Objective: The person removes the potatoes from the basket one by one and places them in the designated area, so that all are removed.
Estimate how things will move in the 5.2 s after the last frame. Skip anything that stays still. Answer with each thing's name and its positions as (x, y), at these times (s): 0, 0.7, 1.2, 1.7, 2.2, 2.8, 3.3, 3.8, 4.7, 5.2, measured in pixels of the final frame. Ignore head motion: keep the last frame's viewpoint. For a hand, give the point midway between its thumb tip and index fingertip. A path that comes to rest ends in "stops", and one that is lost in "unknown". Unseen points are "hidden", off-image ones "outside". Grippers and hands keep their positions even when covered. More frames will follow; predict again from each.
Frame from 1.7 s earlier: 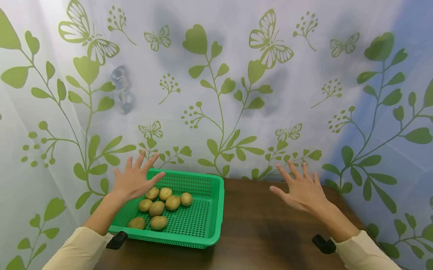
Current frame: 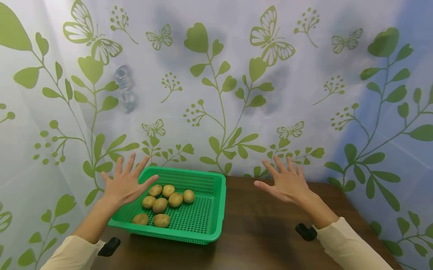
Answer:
small yellow potato: (189, 197) (189, 197) (189, 197) (189, 197) (189, 197) (189, 197) (187, 197) (189, 195) (196, 184) (212, 179)
left hand: (154, 167) (131, 186) (117, 200) (121, 210) (121, 214) (122, 212) (121, 214) stops
right hand: (263, 171) (238, 173) (221, 176) (203, 175) (190, 179) (186, 188) (187, 198) (188, 197) (195, 184) (211, 179)

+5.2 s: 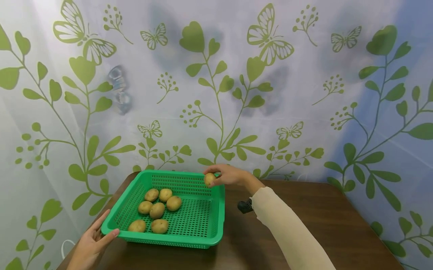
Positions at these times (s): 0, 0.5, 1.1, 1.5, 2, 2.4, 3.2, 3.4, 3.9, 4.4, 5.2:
small yellow potato: (210, 179) (223, 178) (243, 183) (249, 191) (253, 202) (256, 203) (261, 202) stops
right hand: (208, 180) (224, 177) (244, 183) (250, 190) (254, 201) (257, 203) (262, 204) (262, 203) (260, 196) (247, 191) (234, 189)

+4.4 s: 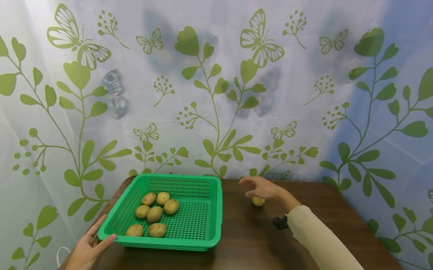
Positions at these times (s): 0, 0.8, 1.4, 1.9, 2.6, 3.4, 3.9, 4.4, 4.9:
right hand: (245, 190) (231, 189) (215, 185) (199, 184) (177, 186) (171, 203) (173, 207) (174, 211) (173, 212)

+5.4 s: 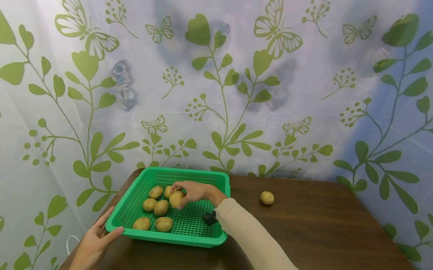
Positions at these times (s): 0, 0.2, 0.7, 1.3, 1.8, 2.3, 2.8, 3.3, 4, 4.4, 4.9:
large oval yellow potato: (177, 200) (176, 196) (180, 194) (191, 191) (203, 187) (213, 185) (228, 181) (242, 181) (262, 184) (272, 187) (282, 192)
right hand: (176, 202) (176, 200) (179, 197) (191, 194) (203, 190) (214, 188) (229, 183) (243, 184) (263, 186) (273, 189) (284, 194)

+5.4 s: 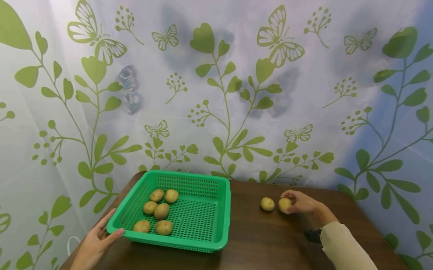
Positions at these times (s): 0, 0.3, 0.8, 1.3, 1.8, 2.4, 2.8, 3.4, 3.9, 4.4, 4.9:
right hand: (287, 207) (287, 209) (289, 208) (290, 207) (287, 199) (272, 190) (267, 188) (256, 187) (248, 187) (238, 184) (227, 185)

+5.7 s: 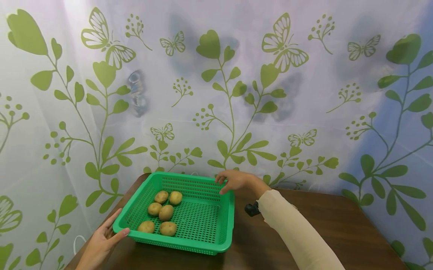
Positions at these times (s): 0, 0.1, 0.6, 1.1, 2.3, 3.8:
right hand: (219, 189) (218, 189) (207, 190) (190, 191) (174, 204) (182, 200)

